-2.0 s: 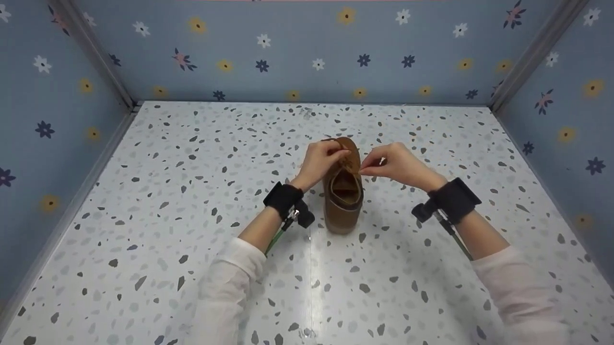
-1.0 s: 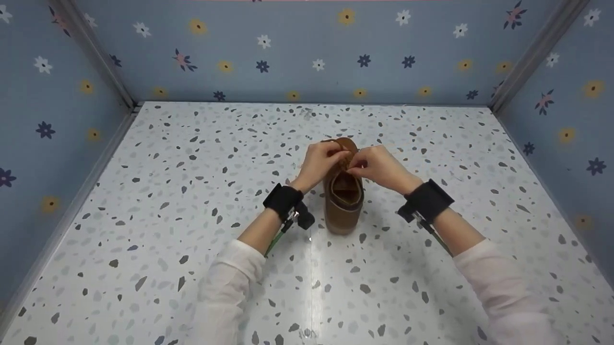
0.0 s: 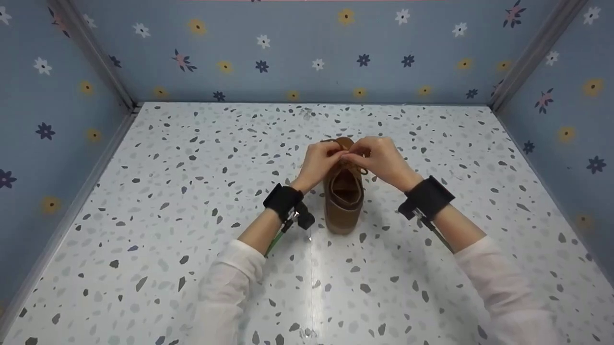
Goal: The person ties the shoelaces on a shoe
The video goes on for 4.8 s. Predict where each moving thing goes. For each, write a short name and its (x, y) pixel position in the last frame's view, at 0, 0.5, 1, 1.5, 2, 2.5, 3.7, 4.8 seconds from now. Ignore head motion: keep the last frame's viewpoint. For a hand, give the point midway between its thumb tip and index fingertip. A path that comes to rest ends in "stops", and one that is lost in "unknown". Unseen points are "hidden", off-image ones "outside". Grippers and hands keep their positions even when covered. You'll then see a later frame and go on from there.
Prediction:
left hand: (340, 148) (338, 151) (335, 155) (335, 156) stops
right hand: (340, 152) (349, 139) (352, 145) (336, 151) (334, 152) (337, 156) (340, 152) (348, 152)

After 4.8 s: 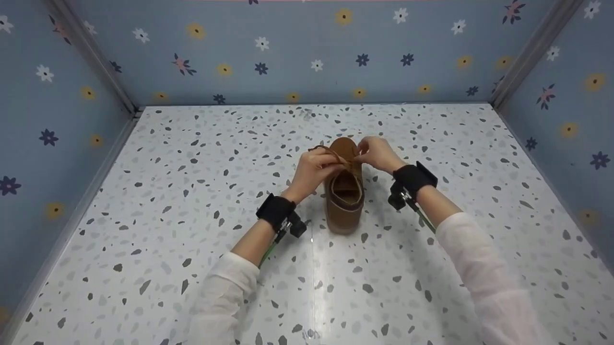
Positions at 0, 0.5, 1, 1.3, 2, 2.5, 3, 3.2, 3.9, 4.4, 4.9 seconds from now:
right hand: (349, 153) (338, 155) (343, 160) (349, 159) (355, 156) (364, 155) (368, 156) (371, 157) (376, 159) (378, 160) (391, 156)

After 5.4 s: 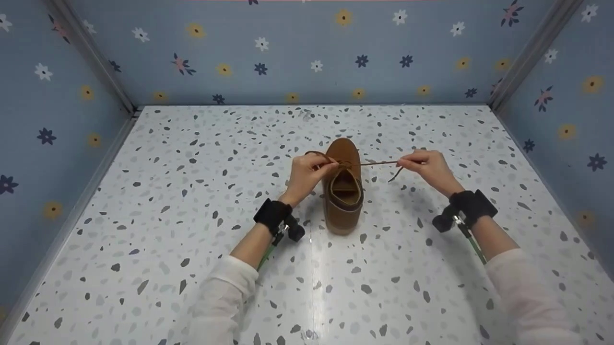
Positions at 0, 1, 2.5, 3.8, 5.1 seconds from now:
right hand: (397, 158) (408, 156) (414, 156) (415, 160) (388, 177)

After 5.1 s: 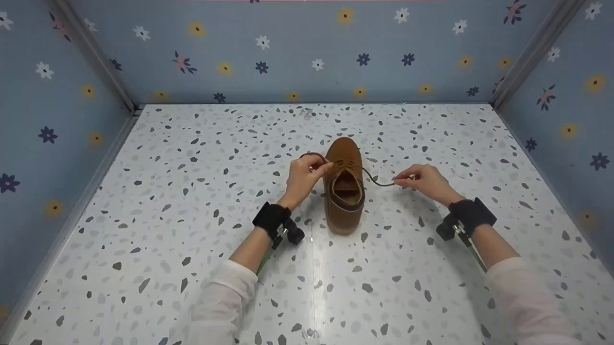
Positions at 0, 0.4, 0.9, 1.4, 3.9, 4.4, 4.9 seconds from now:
brown shoelace: (348, 165) (348, 165) (348, 164) (348, 162) (350, 147) (344, 148) (346, 150)
left hand: (321, 161) (323, 159) (324, 158) (324, 156) (335, 151) stops
right hand: (389, 176) (383, 173) (363, 172) (372, 150) (343, 117) (320, 126) (320, 126)

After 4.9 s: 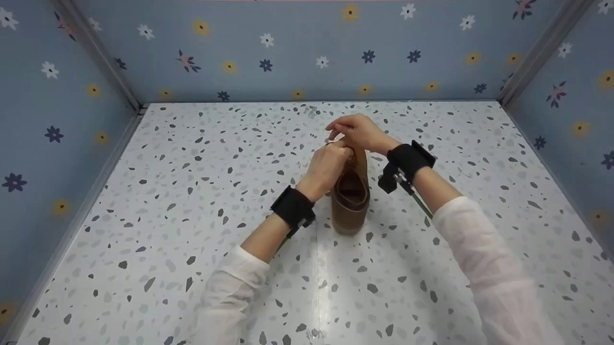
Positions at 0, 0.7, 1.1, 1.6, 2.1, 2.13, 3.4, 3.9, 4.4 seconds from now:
left hand: (341, 152) (342, 151) (343, 148) (338, 147) (326, 139) (325, 141) (321, 144) (322, 145) (323, 149)
right hand: (325, 125) (340, 118) (349, 145) (343, 153) (343, 153) (343, 153) (348, 145) stops

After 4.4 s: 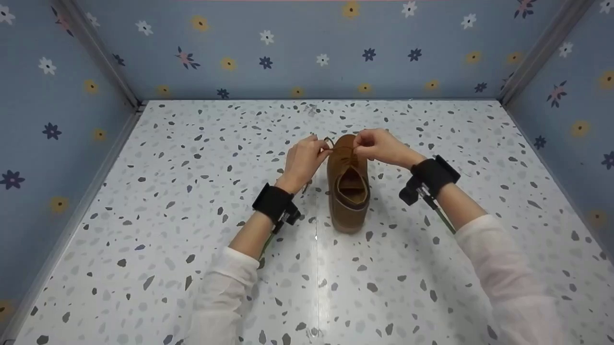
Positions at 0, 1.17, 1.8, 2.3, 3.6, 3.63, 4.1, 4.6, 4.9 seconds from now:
brown shoelace: (343, 150) (344, 156) (345, 156) (346, 158) (352, 168) stops
left hand: (323, 147) (326, 156) (331, 161) (333, 170) (335, 160) (335, 160) (342, 156) (342, 152) (341, 151)
right hand: (349, 147) (345, 145) (344, 145) (345, 145) (341, 147) (341, 147) (339, 148) stops

